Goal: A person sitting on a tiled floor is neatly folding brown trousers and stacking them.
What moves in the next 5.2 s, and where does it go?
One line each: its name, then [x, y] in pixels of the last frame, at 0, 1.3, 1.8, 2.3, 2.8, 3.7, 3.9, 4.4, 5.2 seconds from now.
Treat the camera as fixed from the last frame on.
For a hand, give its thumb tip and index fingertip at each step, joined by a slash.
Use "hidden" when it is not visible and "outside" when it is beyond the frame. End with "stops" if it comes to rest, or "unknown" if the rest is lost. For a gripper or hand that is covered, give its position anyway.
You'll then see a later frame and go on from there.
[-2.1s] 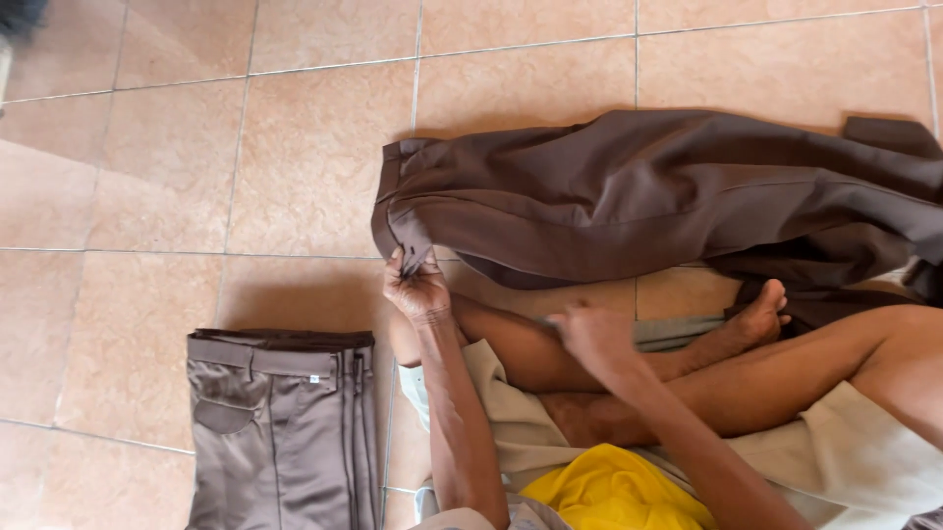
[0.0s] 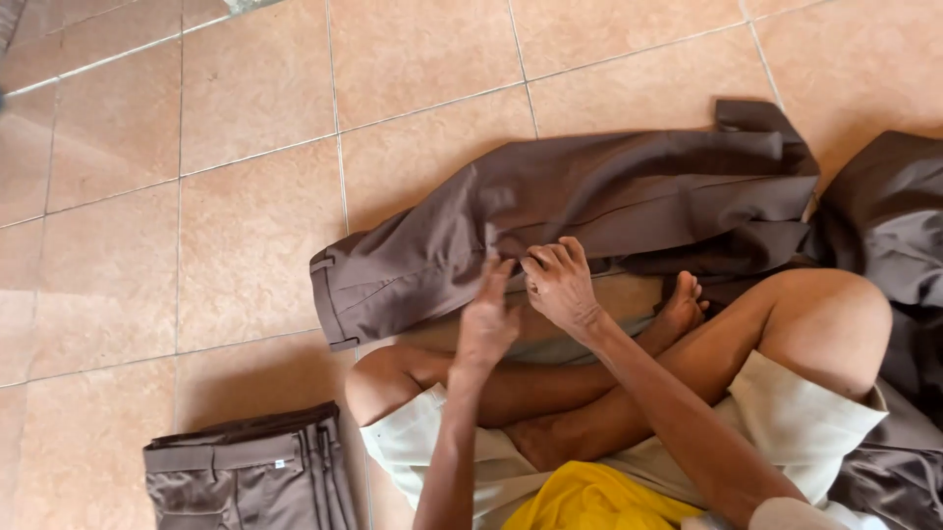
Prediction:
brown trousers: [567, 203] [481, 220] [468, 217] [471, 223] [470, 240] [439, 260] [427, 254] [433, 240] [439, 239]
left hand: [510, 304]/[503, 259] [367, 315]/[371, 302] [422, 296]/[404, 281] [461, 306]/[434, 280] [472, 297]/[461, 275] [411, 302]/[391, 304] [412, 295]/[401, 295] [407, 286]/[407, 289] [412, 288]/[407, 289]
right hand: [537, 267]/[528, 262] [605, 249]/[590, 229] [610, 246]/[600, 233] [598, 257]/[594, 251] [628, 207]/[648, 201] [592, 206]/[605, 197] [583, 194]/[596, 168] [633, 183]/[674, 160] [608, 145]/[623, 142]

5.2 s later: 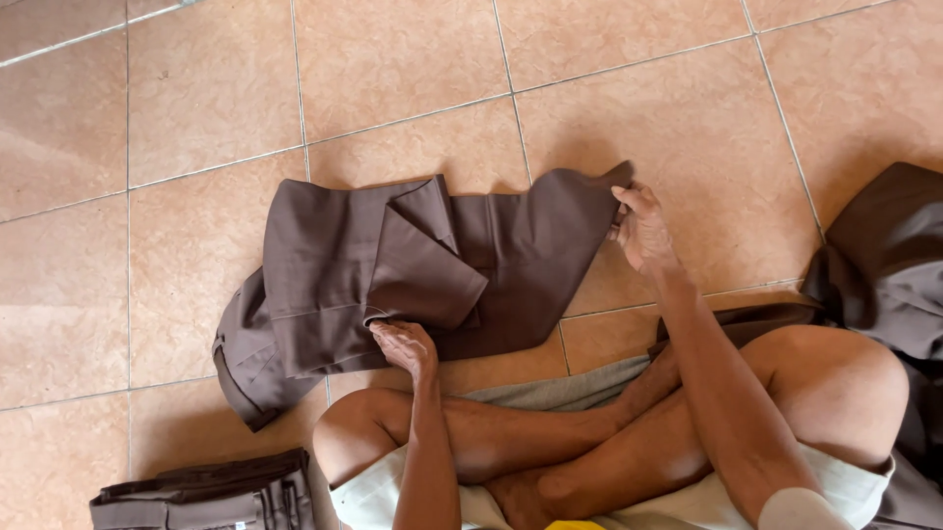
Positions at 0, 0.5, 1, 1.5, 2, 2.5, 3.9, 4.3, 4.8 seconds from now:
brown trousers: [420, 277] [452, 276] [448, 290] [450, 286] [476, 278] [480, 277] [465, 286] [461, 285] [472, 284]
left hand: [390, 322]/[384, 322] [391, 321]/[384, 321] [406, 299]/[400, 297] [557, 335]/[551, 319] [548, 349]/[544, 328] [541, 333]/[533, 325] [427, 324]/[423, 320] stops
right hand: [608, 190]/[623, 186] [691, 207]/[759, 191] [605, 223]/[605, 232] [601, 229]/[601, 224] [673, 220]/[711, 203] [676, 237]/[711, 234] [666, 238]/[679, 225] [680, 244]/[698, 234] [680, 250]/[705, 240]

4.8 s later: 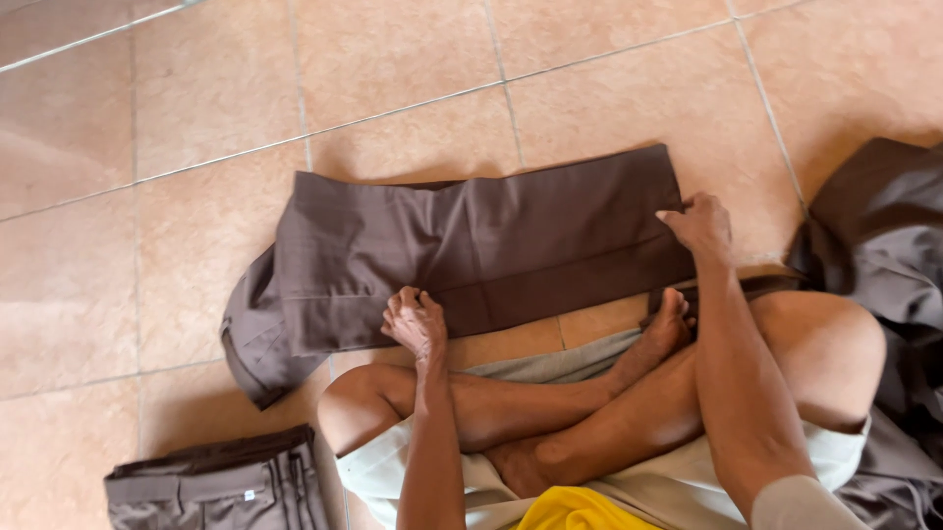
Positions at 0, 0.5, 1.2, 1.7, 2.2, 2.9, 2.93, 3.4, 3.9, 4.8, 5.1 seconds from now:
brown trousers: [464, 258] [497, 244] [490, 240] [509, 233] [488, 235] [424, 258] [424, 259] [493, 251] [524, 237] [524, 234] [526, 242]
left hand: [425, 298]/[419, 294] [440, 307]/[425, 291] [502, 313]/[505, 314] [531, 308]/[533, 309] [608, 313]/[611, 290] [601, 323]/[604, 316] [599, 327]/[601, 309] [490, 307]/[477, 297] [518, 296]/[490, 261] [399, 247]/[356, 240] [419, 270]/[378, 259]
right hand: [665, 218]/[690, 208] [713, 206]/[729, 202] [714, 195]/[722, 197] [749, 161]/[767, 152] unknown

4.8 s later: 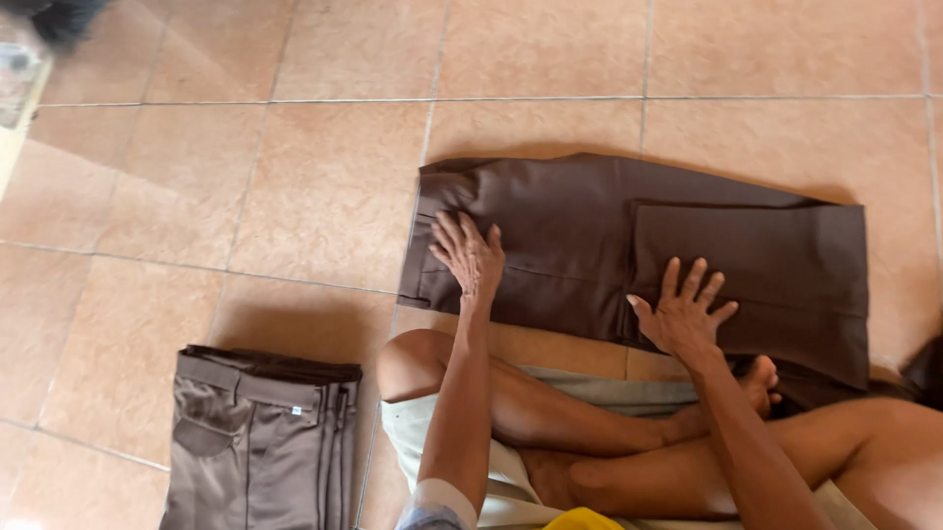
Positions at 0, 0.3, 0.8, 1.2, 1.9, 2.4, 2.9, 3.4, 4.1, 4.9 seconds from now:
brown trousers: [626, 258] [625, 266] [623, 267] [617, 258] [640, 261] [626, 238] [616, 234] [608, 236] [610, 239] [654, 266]
left hand: [498, 232]/[461, 213] [508, 260]/[472, 237] [457, 270]/[424, 256] [455, 277]/[419, 255] [455, 192]/[423, 187] [457, 175]/[447, 196] [456, 169]/[439, 174] [445, 155]/[428, 157] [494, 175]/[477, 156] [573, 283]/[559, 282]
right hand: [634, 300]/[677, 260] [594, 306]/[632, 258] [628, 319]/[645, 279] [808, 305]/[837, 311] [576, 300]/[611, 262] [576, 288]/[616, 254] [586, 289]/[621, 253] [579, 291]/[616, 255] [580, 284]/[616, 248] [648, 281]/[657, 256]

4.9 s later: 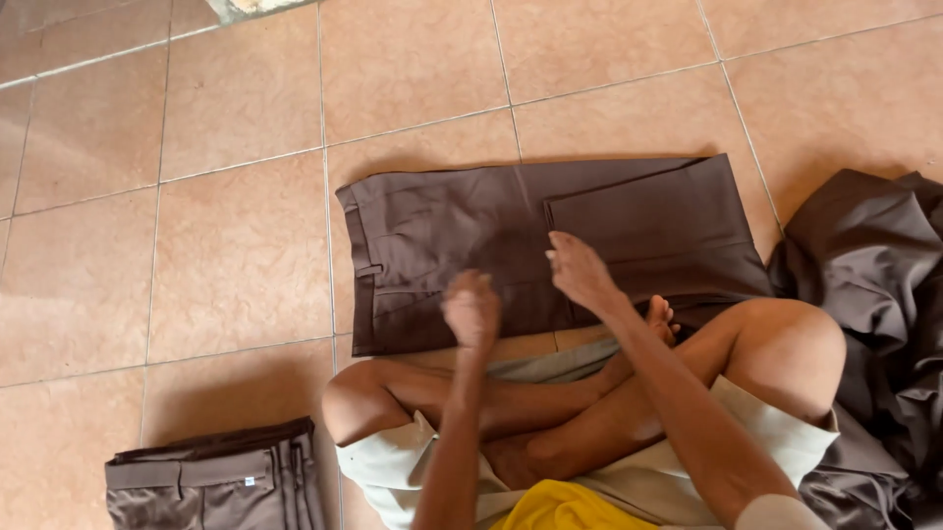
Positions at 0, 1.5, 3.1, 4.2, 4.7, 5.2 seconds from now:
brown trousers: [548, 247] [480, 250] [531, 239] [495, 256] [498, 259] [471, 154]
left hand: [484, 279]/[471, 281] [512, 293]/[495, 261] [571, 285]/[572, 270] [431, 298]/[393, 306] [427, 290]/[403, 287] [443, 168]/[456, 150]
right hand: [546, 262]/[548, 239] [546, 275]/[546, 239] [577, 167]/[585, 148] [583, 258]/[608, 260] [574, 276]/[600, 257] [526, 162]/[511, 156]

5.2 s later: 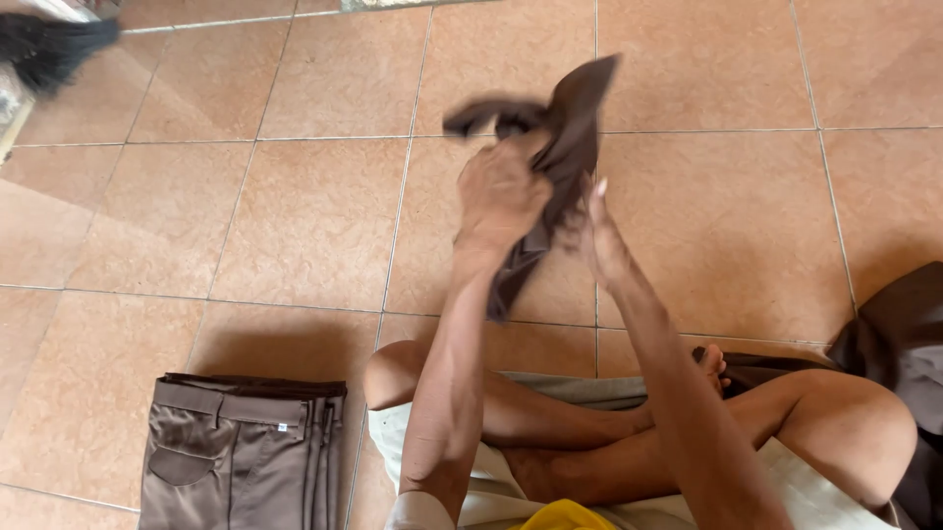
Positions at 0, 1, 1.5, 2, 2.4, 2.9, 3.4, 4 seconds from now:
brown trousers: [557, 169] [571, 251] [586, 237] [582, 254] [596, 257] [601, 256] [588, 258] [589, 234]
left hand: [533, 176]/[547, 162] [528, 319]/[515, 324] [499, 282]/[480, 283] [490, 287]/[465, 293] [525, 331]/[511, 337] [488, 325]/[484, 318] [533, 270]/[524, 257] [562, 238]/[554, 212]
right hand: [608, 184]/[590, 179] [619, 298]/[633, 302] [671, 289]/[693, 288] [636, 295]/[670, 270] [663, 277]/[684, 243] [616, 344]/[629, 304] [600, 299]/[609, 272] [590, 184]/[590, 179]

